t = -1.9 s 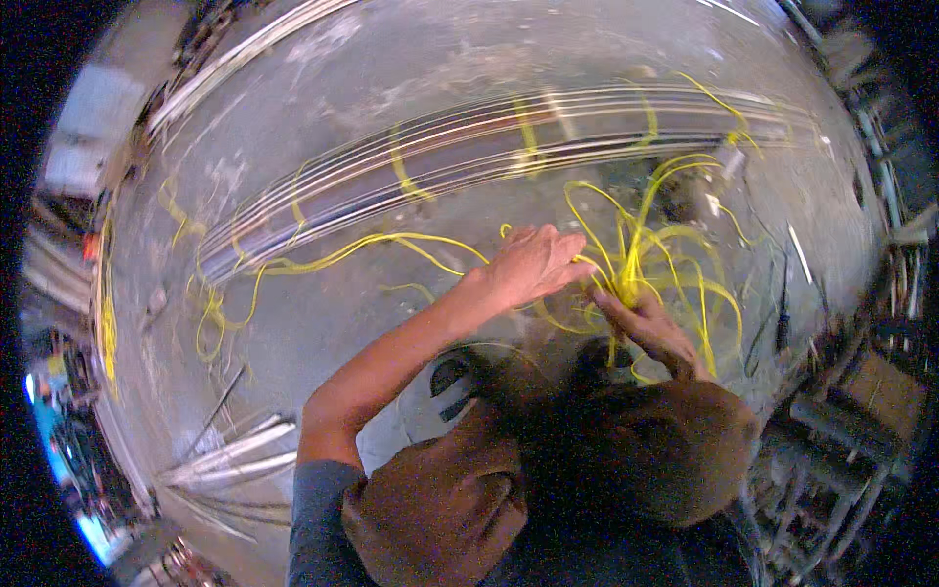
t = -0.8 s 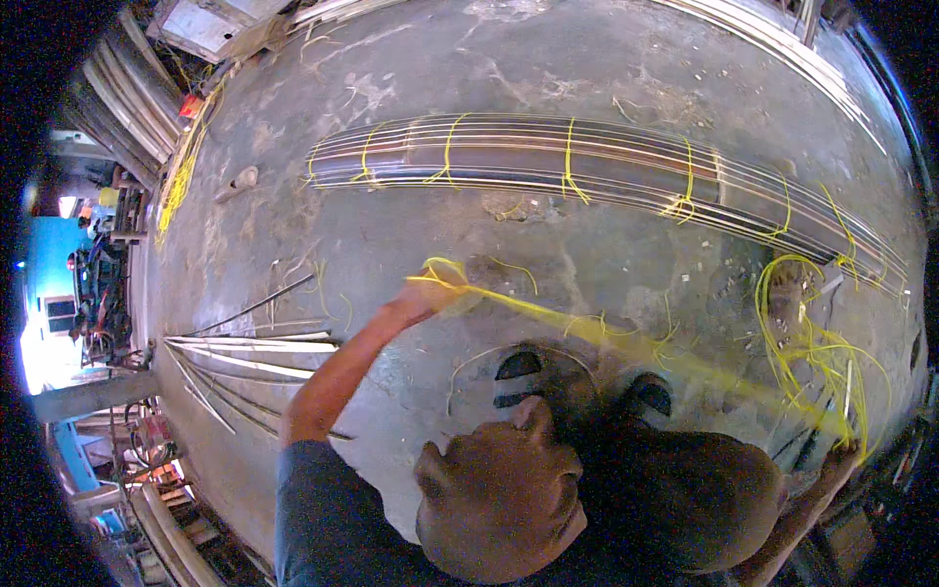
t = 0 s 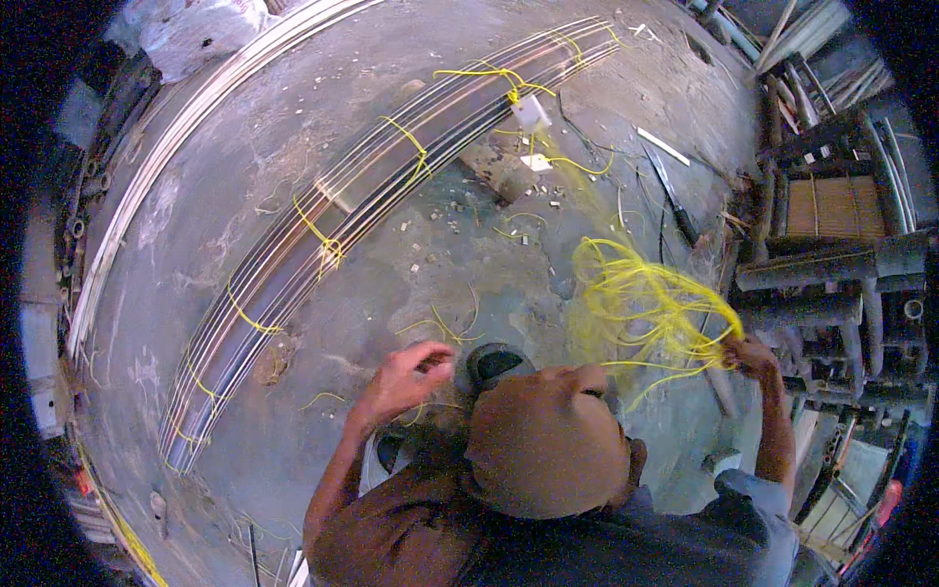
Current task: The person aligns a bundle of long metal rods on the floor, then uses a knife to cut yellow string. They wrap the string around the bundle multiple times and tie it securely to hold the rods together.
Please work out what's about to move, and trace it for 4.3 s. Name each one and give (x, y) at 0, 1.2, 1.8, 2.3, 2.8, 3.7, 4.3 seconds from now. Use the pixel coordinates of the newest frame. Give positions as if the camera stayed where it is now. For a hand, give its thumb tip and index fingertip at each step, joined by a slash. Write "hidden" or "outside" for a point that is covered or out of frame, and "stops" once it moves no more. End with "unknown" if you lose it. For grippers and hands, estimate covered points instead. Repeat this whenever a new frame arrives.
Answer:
long yellow rope: (653, 305) (686, 293) (328, 293) (250, 401) (308, 480) (171, 413) (157, 358)
small pale wooden block: (530, 113) (530, 113) (281, 385) (214, 455) (196, 435) (228, 389) (218, 354)
left hand: (443, 370)/(441, 353) (359, 444)/(356, 438) (295, 379)/(277, 370) (191, 455)/(205, 445) (181, 455)/(180, 436) (138, 415)/(140, 409) (159, 419)/(173, 401)
right hand: (716, 339)/(710, 337) (529, 162)/(523, 161) (293, 338)/(303, 345) (326, 336)/(293, 316) (298, 472)/(305, 459) (207, 410)/(197, 388) (158, 385)/(165, 411)

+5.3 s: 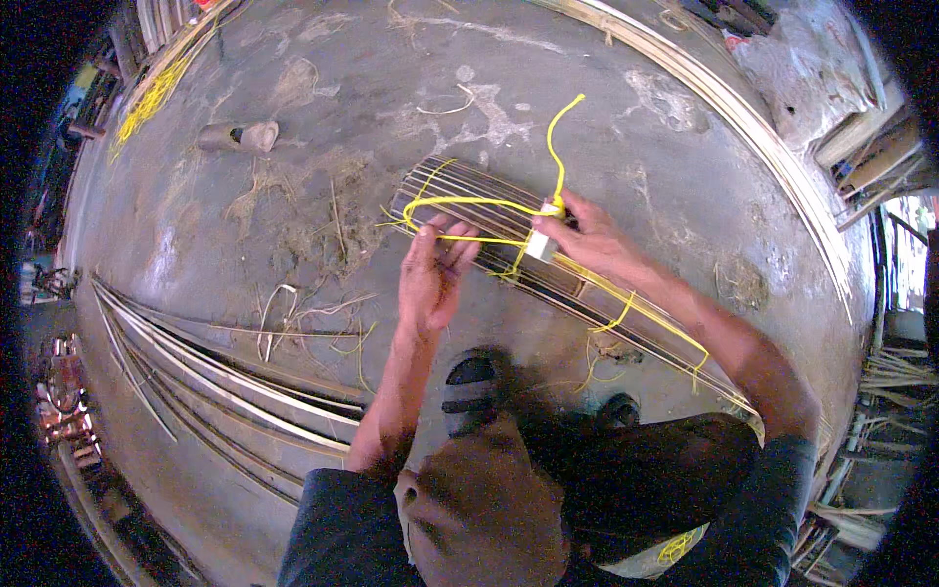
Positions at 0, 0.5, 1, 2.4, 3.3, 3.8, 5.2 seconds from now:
long yellow rope: (469, 203) (439, 207) (434, 156) (527, 246) (525, 275) (516, 259) (511, 234)
small pale wooden block: (544, 235) (533, 231) (495, 178) (582, 217) (588, 244) (578, 237) (587, 226)
tied bundle of long slats: (609, 301) (609, 301) (609, 301) (602, 273) (615, 285) (620, 288) (632, 301)
short notched bamboo log: (239, 138) (239, 138) (239, 138) (239, 138) (244, 145) (241, 148) (421, 268)
left hand: (426, 226)/(446, 216) (358, 220)/(373, 219) (389, 214)/(393, 221) (477, 264)/(476, 251) (267, 150)/(237, 134) (272, 165)/(259, 143) (520, 319)/(507, 300)
right hand: (535, 219)/(544, 209) (515, 203)/(522, 207) (491, 152)/(506, 164) (553, 189)/(555, 201) (550, 226)/(550, 228) (557, 230)/(552, 232) (578, 230)/(560, 219)

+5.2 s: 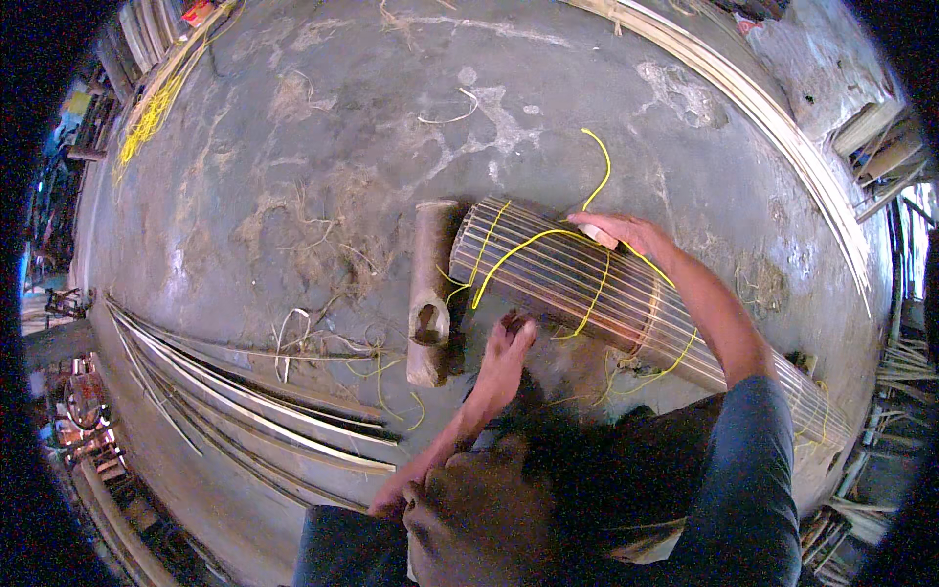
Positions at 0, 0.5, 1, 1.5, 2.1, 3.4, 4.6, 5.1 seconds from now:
long yellow rope: (521, 247) (525, 272) (625, 412) (632, 377) (574, 302) (696, 387) (672, 401) (666, 410)
small pale wooden block: (599, 235) (615, 246) (618, 320) (621, 292) (610, 258) (733, 381) (643, 434) (644, 414)
tied bundle of long slats: (646, 316) (658, 334) (661, 378) (655, 367) (644, 343) (665, 323) stops
short notched bamboo log: (431, 291) (431, 291) (431, 291) (495, 232) (476, 316) stops
left hand: (533, 335)/(520, 314) (533, 352)/(529, 346) (504, 431)/(501, 411) (478, 349)/(435, 315) (454, 340)/(440, 308) (510, 219)/(492, 169) (641, 448)/(652, 424) (644, 425)/(654, 403)
right hand: (590, 239)/(571, 229) (586, 231)/(586, 248) (590, 314)/(571, 308) (587, 275)/(574, 289) (595, 227)/(603, 237) (738, 354)/(737, 348) (690, 442)/(675, 443) (672, 479)/(671, 471)

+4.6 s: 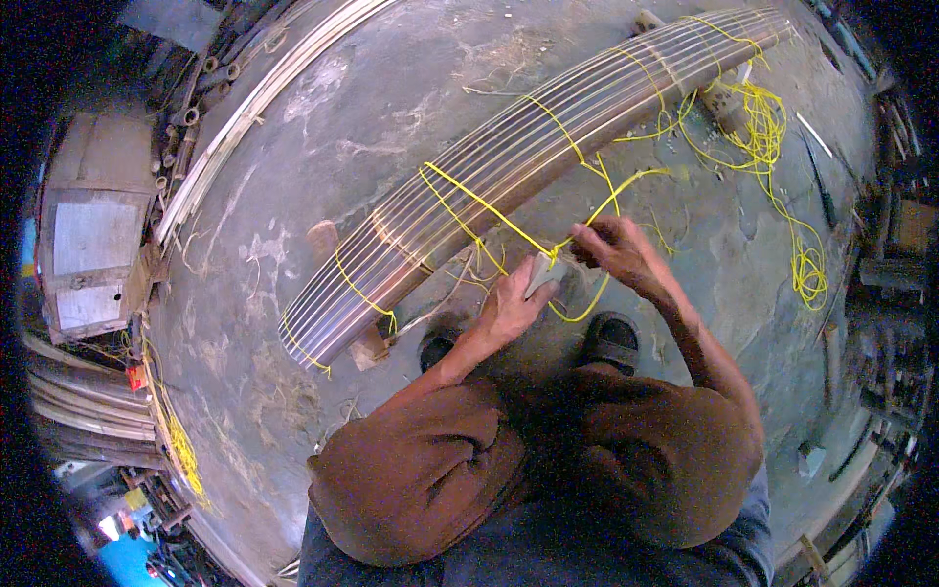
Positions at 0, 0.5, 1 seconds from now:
long yellow rope: (514, 227) (515, 239) (464, 227)
small pale wooden block: (541, 274) (525, 260) (477, 297)
left hand: (552, 285)/(543, 256) (535, 267)/(527, 242) (486, 309)/(486, 275)
right hand: (574, 227)/(580, 242) (606, 273)/(606, 266) (497, 288)/(492, 284)

